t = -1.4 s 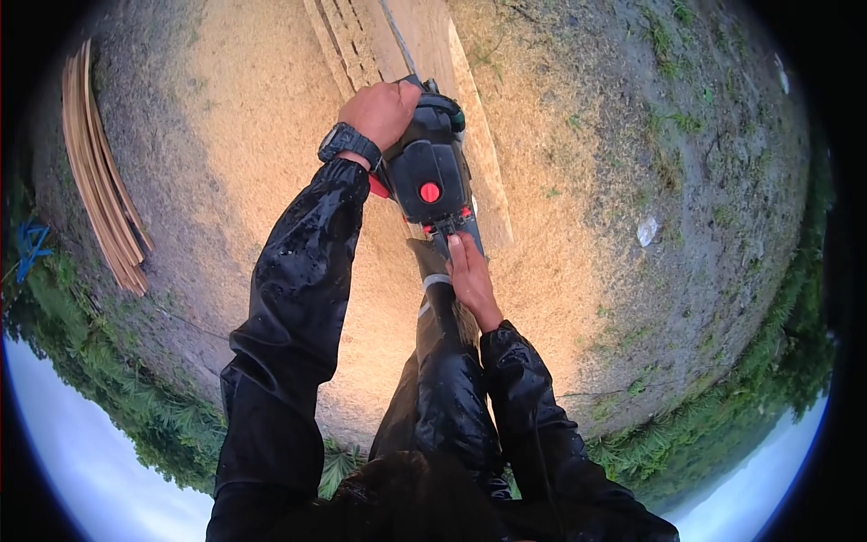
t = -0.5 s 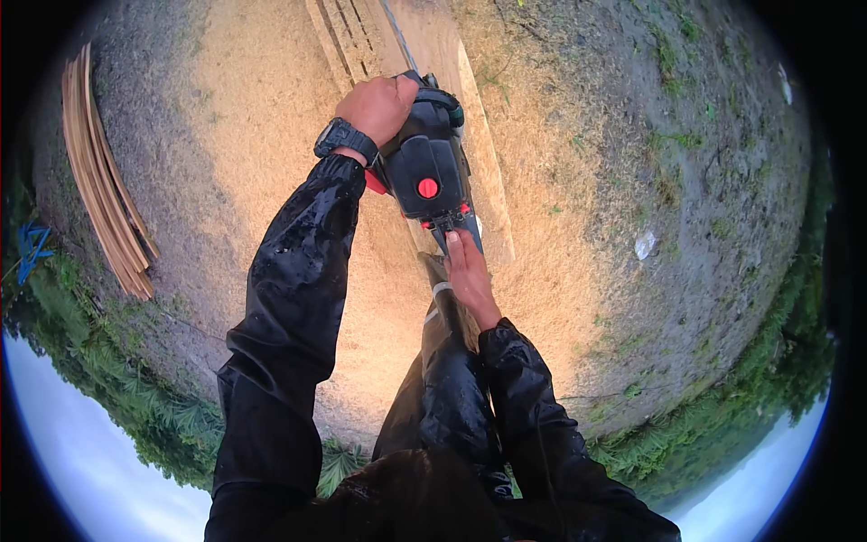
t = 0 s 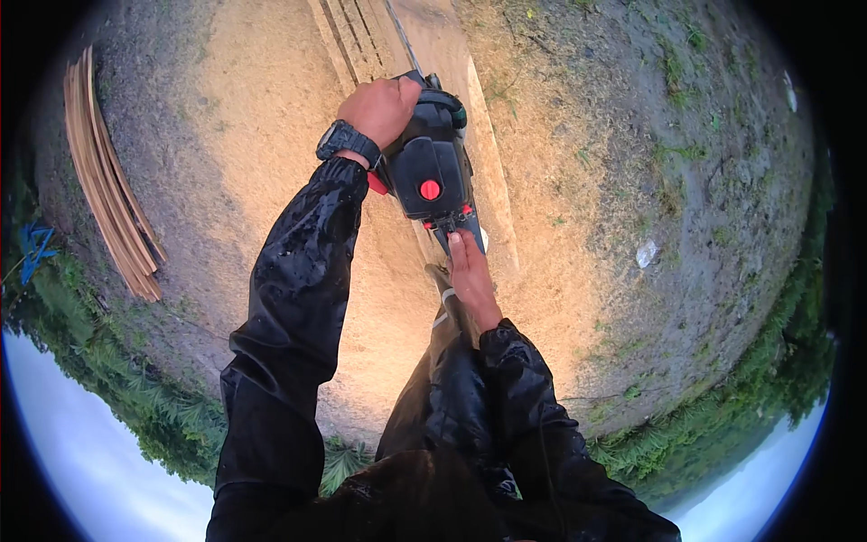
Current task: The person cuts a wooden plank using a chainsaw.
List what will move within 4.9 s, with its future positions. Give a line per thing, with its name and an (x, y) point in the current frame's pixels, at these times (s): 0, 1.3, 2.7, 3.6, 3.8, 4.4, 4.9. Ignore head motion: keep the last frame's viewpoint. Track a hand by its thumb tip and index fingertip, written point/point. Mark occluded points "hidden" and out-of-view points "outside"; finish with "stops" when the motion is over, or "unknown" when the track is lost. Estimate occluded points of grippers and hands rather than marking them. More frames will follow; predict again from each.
black and red chainsaw: (428, 163) (404, 103) (382, 51) (362, 8) (363, 5) outside outside
left hand: (409, 87)/(398, 93) (383, 24)/(375, 35) outside outside outside outside outside
right hand: (455, 232)/(450, 231) (435, 182)/(432, 187) (414, 127)/(413, 139) (394, 77)/(395, 93) (393, 73)/(394, 90) (381, 44)/(384, 61) (374, 36)/(374, 54)

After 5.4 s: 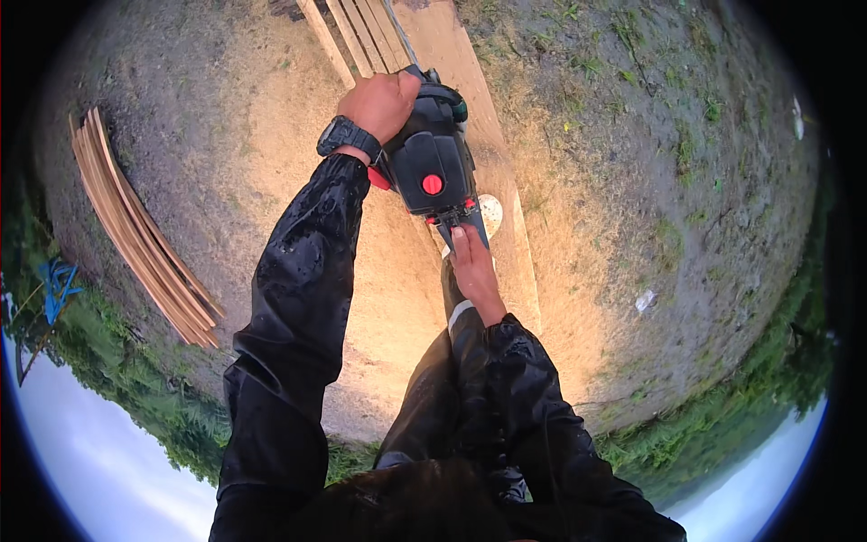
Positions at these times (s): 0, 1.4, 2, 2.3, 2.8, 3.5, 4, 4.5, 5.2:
black and red chainsaw: (429, 157) (400, 88) (410, 102) (418, 128) (437, 169) (456, 220) (473, 263) (470, 258) (490, 305)
left hand: (407, 82)/(397, 86) (377, 11)/(368, 19) (384, 31)/(379, 31) (392, 55)/(391, 58) (413, 97)/(411, 97) (438, 147)/(429, 153) (462, 207)/(450, 207) (453, 195)/(443, 194) (481, 264)/(471, 262)
right hand: (459, 227)/(456, 226) (439, 164)/(435, 169) (446, 183)/(442, 188) (452, 209)/(448, 214) (467, 245)/(464, 247) (485, 288)/(478, 284) (497, 318)/(490, 312) (492, 319)/(487, 314) (507, 349)/(502, 339)

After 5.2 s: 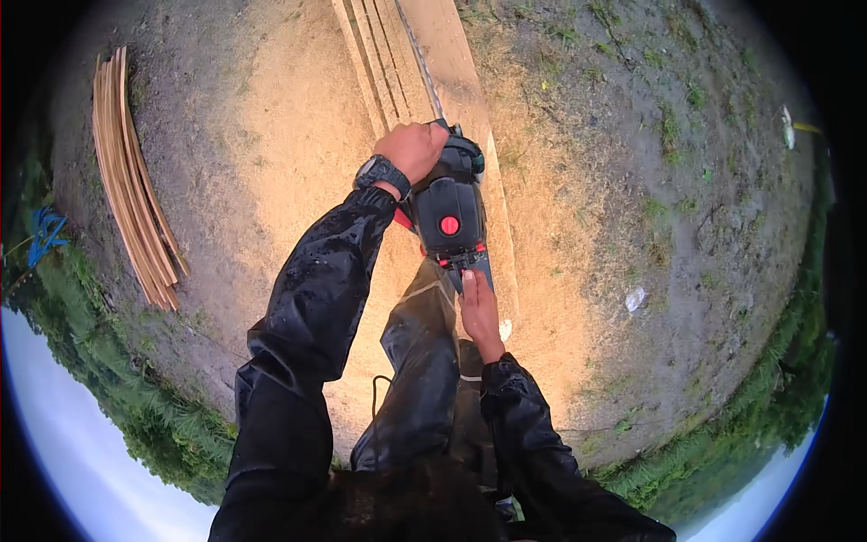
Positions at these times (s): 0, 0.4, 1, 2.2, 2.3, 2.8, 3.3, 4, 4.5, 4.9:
black and red chainsaw: (447, 201) (459, 242) (448, 196) (468, 275) (470, 279) (475, 290) (462, 261) (478, 320) (486, 356) (482, 346)
left hand: (435, 133)/(425, 138) (447, 186)/(441, 187) (437, 138)/(433, 137) (462, 229)/(458, 225) (464, 235)/(459, 231) (465, 243)/(460, 241) (455, 207)/(451, 204) (474, 281)/(468, 278) (482, 326)/(475, 322) (480, 312)/(475, 306)
right hand: (469, 270)/(465, 268) (474, 299)/(470, 295) (469, 258)/(466, 259) (485, 324)/(481, 321) (485, 328)/(481, 324) (487, 337)/(482, 333) (482, 317)/(478, 313) (493, 362)/(490, 355) (494, 393)/(491, 386) (492, 384)/(488, 379)

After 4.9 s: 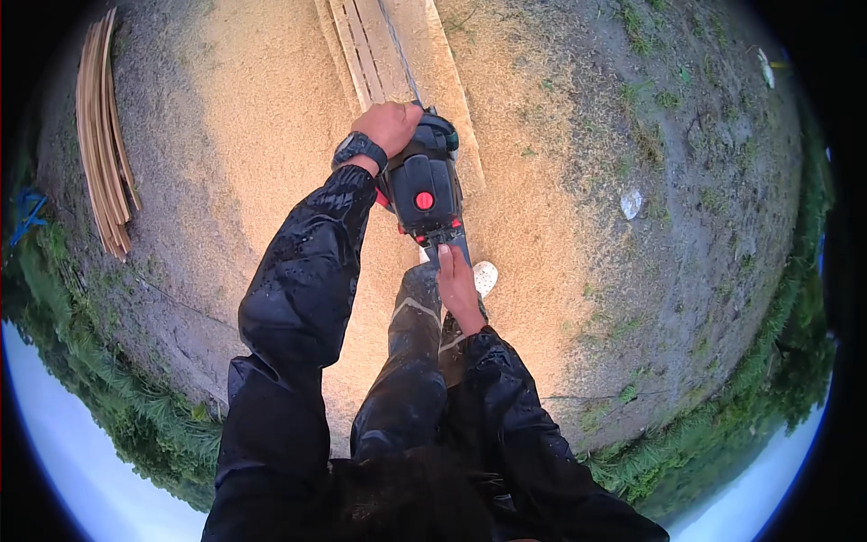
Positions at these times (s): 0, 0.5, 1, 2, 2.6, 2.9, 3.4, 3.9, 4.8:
black and red chainsaw: (423, 176) (405, 117) (425, 178) (435, 216) (432, 221) (446, 266) (460, 325) (434, 258) (461, 329)
left hand: (410, 113)/(406, 116) (391, 58)/(390, 59) (409, 117)/(405, 118) (426, 155)/(418, 155) (417, 160)/(411, 160) (437, 209)/(431, 207) (451, 274)/(442, 275) (429, 201)/(420, 198) (451, 279)/(444, 277)
right hand: (446, 244)/(443, 248) (431, 185)/(431, 194) (447, 246)/(445, 252) (460, 279)/(456, 278) (457, 288)/(455, 288) (470, 325)/(466, 321) (477, 371)/(472, 365) (464, 322)/(461, 320) (478, 376)/(474, 369)

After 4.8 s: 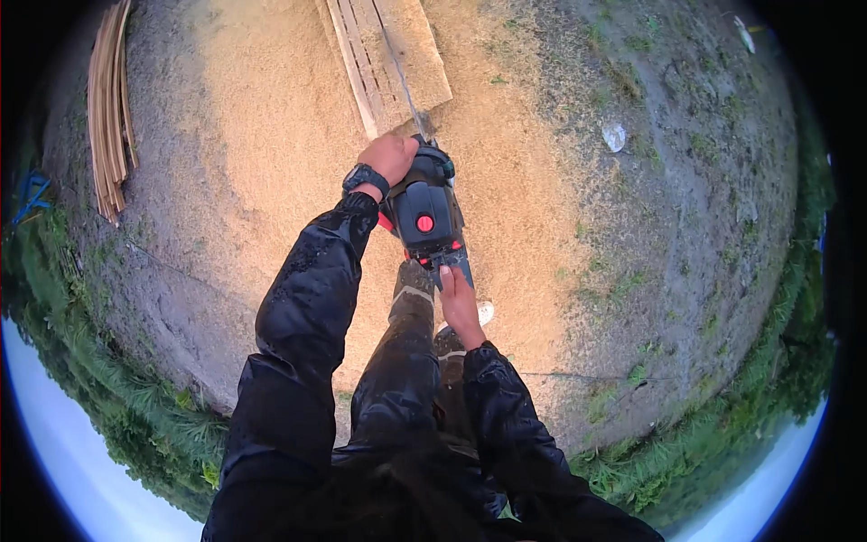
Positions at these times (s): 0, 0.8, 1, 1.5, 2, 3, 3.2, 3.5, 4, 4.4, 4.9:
black and red chainsaw: (423, 203) (452, 282) (445, 266) (427, 219) (436, 271) (466, 342) (476, 356) (469, 397) (356, 334) (328, 280) (414, 287)
left hand: (408, 141)/(402, 146) (439, 225)/(429, 229) (432, 209)/(424, 212) (411, 163)/(407, 164) (423, 215)/(416, 217) (460, 288)/(448, 300) (466, 310)/(454, 322) (422, 366)/(425, 382) (273, 326)/(303, 343) (257, 281)/(281, 293) (343, 258)/(334, 254)
right hand: (446, 264)/(445, 267) (469, 334)/(465, 334) (462, 322)/(459, 320) (450, 284)/(450, 283) (457, 326)/(456, 323) (480, 391)/(479, 385) (498, 400)/(498, 392) (522, 425)/(525, 409) (457, 347)/(486, 322) (425, 287)/(460, 270) (490, 334)/(502, 324)

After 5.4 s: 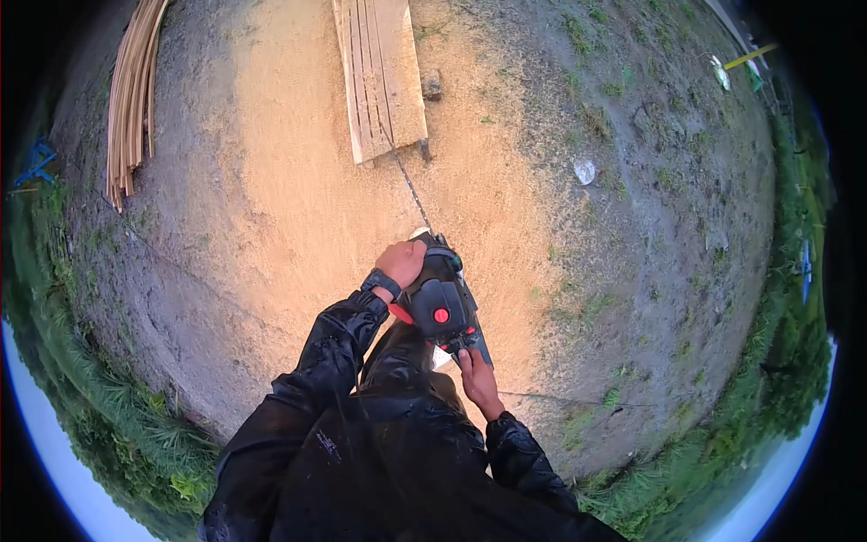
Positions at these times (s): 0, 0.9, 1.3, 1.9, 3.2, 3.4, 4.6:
black and red chainsaw: (438, 295) (418, 328) (418, 324) (421, 325) (424, 323) (424, 323) (423, 298)
left hand: (421, 242)/(414, 256) (417, 287)/(409, 296) (417, 283)/(410, 292) (420, 285)/(413, 294) (422, 283)/(415, 291) (424, 284)/(416, 290) (422, 256)/(413, 260)
right hand: (464, 350)/(466, 349) (430, 371)/(431, 367) (429, 366)/(430, 362) (431, 367)/(432, 363) (434, 363)/(434, 363) (434, 363)/(433, 363) (432, 340)/(431, 339)

